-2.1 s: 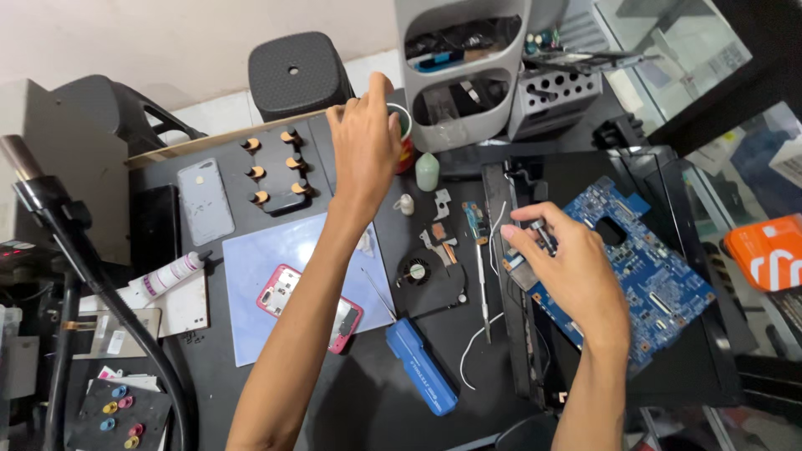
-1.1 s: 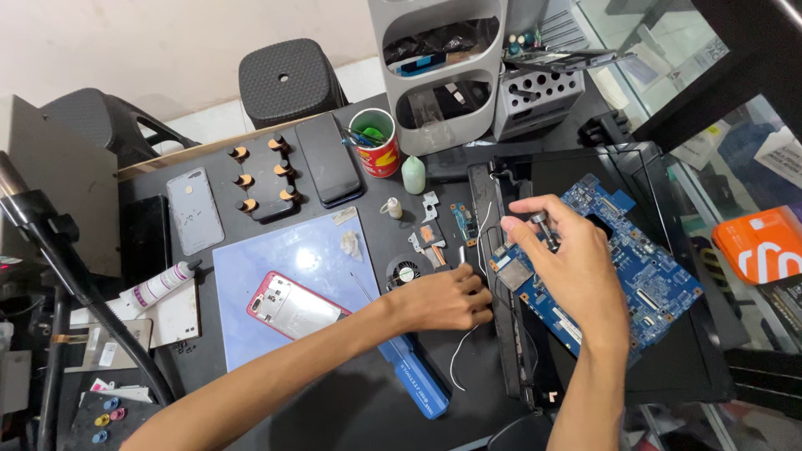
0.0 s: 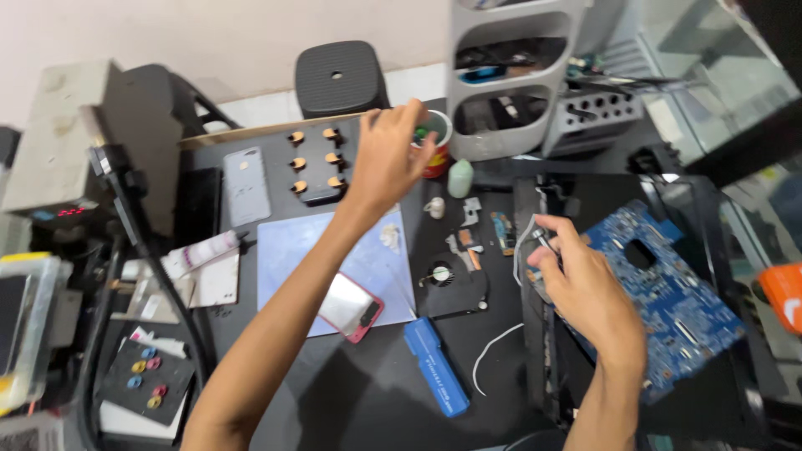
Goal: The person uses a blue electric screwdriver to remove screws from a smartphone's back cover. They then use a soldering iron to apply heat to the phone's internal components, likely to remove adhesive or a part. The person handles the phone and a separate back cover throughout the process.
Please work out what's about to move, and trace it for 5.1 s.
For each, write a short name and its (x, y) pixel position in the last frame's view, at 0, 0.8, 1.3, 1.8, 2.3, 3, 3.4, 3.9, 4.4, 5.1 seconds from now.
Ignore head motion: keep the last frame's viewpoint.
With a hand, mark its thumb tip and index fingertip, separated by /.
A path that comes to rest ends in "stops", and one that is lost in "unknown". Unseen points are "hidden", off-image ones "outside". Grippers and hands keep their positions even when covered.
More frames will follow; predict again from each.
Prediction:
black and silver precision screwdriver: (545, 242) (376, 265) (250, 178) (264, 172) hidden hidden (257, 188) (254, 286) (276, 330) (310, 279)
gray phone back cover: (247, 187) (247, 187) (247, 187) (254, 170) (254, 168) (254, 171) (241, 180) (230, 274) (263, 313) (281, 317)
pink smartphone with open back: (338, 301) (349, 282) (356, 294) (372, 288) stops
left hand: (433, 136)/(424, 119) (296, 301)/(289, 285) (292, 319)/(280, 304) (233, 284)/(217, 275) (179, 269)/(162, 258) (79, 283)/(43, 280) (139, 280)/(111, 268) (203, 300)/(202, 284) (256, 306)/(249, 291) (259, 301)/(257, 296)
right hand: (542, 251)/(541, 221) (358, 269)/(384, 269) (219, 201)/(261, 158) (248, 199)/(273, 149) (251, 194)/(273, 150) (254, 201)/(273, 129) (252, 217)/(262, 138) (252, 318)/(254, 225) (271, 359)/(274, 271) (303, 291)/(310, 281)

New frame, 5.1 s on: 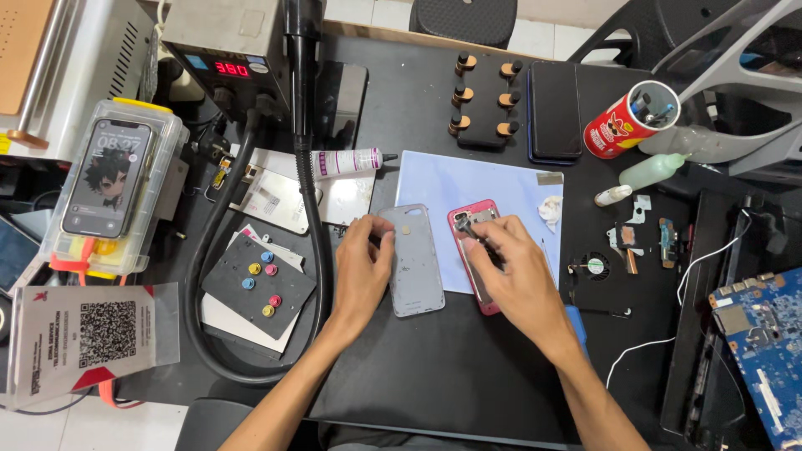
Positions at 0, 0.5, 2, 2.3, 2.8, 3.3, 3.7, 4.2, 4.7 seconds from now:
black and silver precision screwdriver: (474, 233) (461, 240) (536, 221) (563, 215) (554, 216) (549, 214) (560, 206) (542, 210) (521, 213)
left hand: (388, 235)/(386, 229) (408, 253)/(408, 241) (466, 235)/(467, 236) (482, 229)/(484, 231) (485, 234)/(483, 237) (488, 236)/(487, 237) (492, 266)/(491, 237) (493, 278)/(495, 248) (492, 278)/(493, 246)
right hand: (466, 244)/(467, 234) (455, 250)/(459, 242) (540, 228)/(543, 214) (569, 221)/(572, 209) (561, 223)/(563, 212) (556, 218)/(558, 207) (562, 215)/(607, 188) (545, 217)/(565, 205) (525, 217)/(534, 207)

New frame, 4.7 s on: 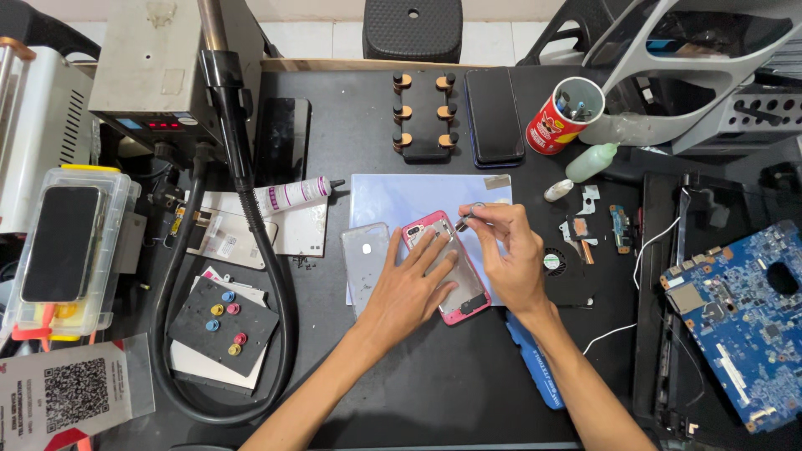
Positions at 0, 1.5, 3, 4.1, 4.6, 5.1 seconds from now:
left hand: (454, 286)/(452, 254) (454, 286)/(453, 254) (453, 286)/(453, 254) (367, 273)/(365, 270) (370, 265)/(364, 262) (412, 249)/(416, 252)
right hand: (474, 223)/(480, 212) (472, 217)/(482, 204) (469, 221)/(479, 210) (468, 217)/(474, 200) (475, 217)/(487, 201) (491, 220)/(519, 202)

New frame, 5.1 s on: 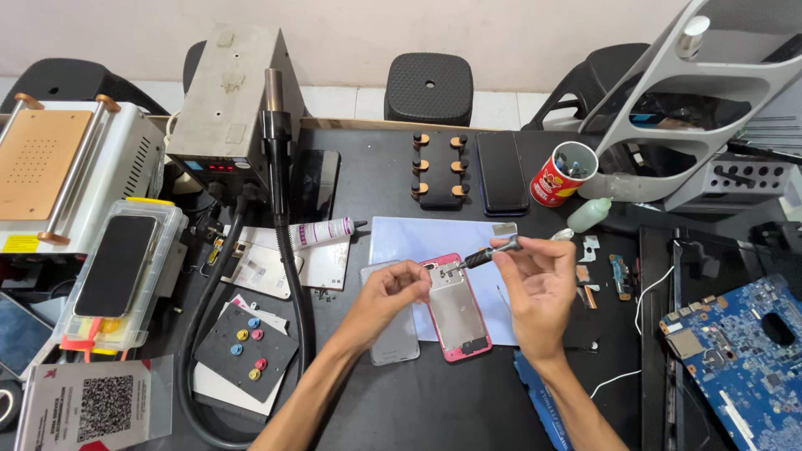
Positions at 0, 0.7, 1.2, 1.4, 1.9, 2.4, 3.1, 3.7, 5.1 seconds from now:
black and silver precision screwdriver: (489, 253) (482, 262) (478, 265) (480, 269) (460, 266) (436, 272) (430, 273) (431, 271) (433, 266)
left hand: (426, 284)/(429, 287) (426, 278)/(437, 294) (431, 281)/(434, 297) (431, 282)/(434, 298) (411, 291)/(428, 282) (401, 297)/(425, 272) (405, 296)/(421, 275) (405, 297)/(422, 275) (366, 282)/(373, 274)
right hand: (499, 260)/(524, 245) (492, 269)/(518, 255) (487, 272)/(512, 256) (485, 272)/(513, 258) (466, 271)/(475, 259) (445, 277)/(447, 263) (430, 273)/(441, 260) stops

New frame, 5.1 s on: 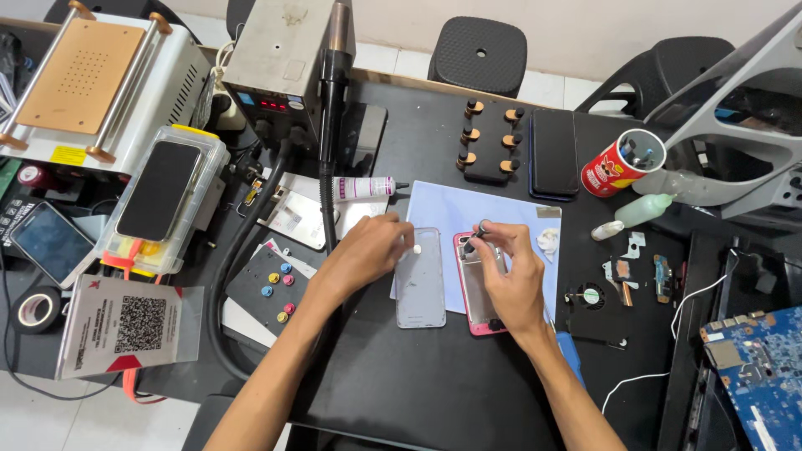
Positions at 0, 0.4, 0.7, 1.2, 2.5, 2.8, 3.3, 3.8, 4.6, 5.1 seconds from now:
black and silver precision screwdriver: (475, 239) (488, 239) (502, 235) (506, 236) (506, 249) (507, 247) (509, 246) stops
left hand: (402, 245)/(409, 239) (410, 269)/(411, 263) (408, 269)/(410, 268) (410, 268)/(408, 266) (452, 237)/(458, 251) (455, 241)/(460, 253) stops
right hand: (477, 244)/(488, 230) (491, 241)/(505, 230) (504, 237)/(523, 225) (509, 236)/(527, 225) (514, 259)/(545, 255) (515, 257)/(545, 256) (517, 256)/(548, 252) (517, 257)/(548, 253) (518, 258)/(549, 256) (523, 254)/(556, 255)

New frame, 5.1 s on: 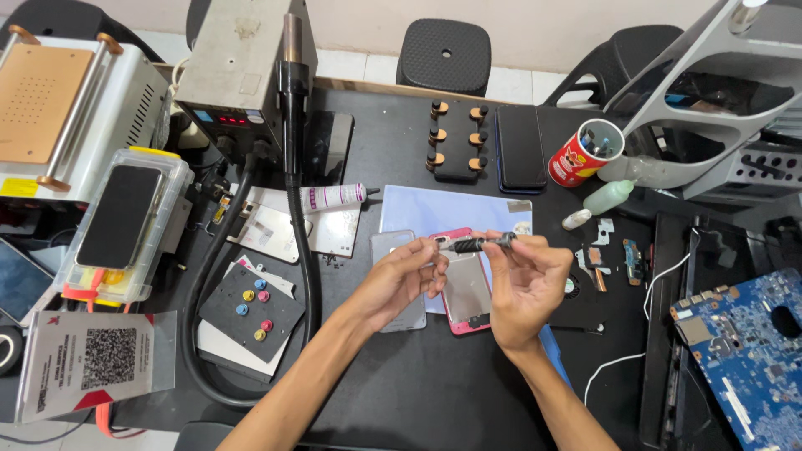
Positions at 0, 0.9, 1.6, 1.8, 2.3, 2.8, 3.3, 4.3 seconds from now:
black and silver precision screwdriver: (480, 243) (531, 307) (520, 307) (527, 308) (522, 303) (523, 307) (528, 311) (528, 302)
left hand: (430, 243)/(437, 255) (476, 348)/(495, 307) (475, 344)/(495, 306) (474, 334)/(484, 305) (397, 280)/(395, 271) (399, 277)/(397, 266) (395, 278)/(399, 274) (402, 279)/(408, 270)
right hand: (489, 249)/(520, 247) (537, 312)/(550, 303) (515, 315)/(536, 305) (520, 310)/(541, 307) (522, 307)/(540, 300) (523, 307)/(543, 304) (516, 307)/(539, 308) (538, 307)/(553, 296)

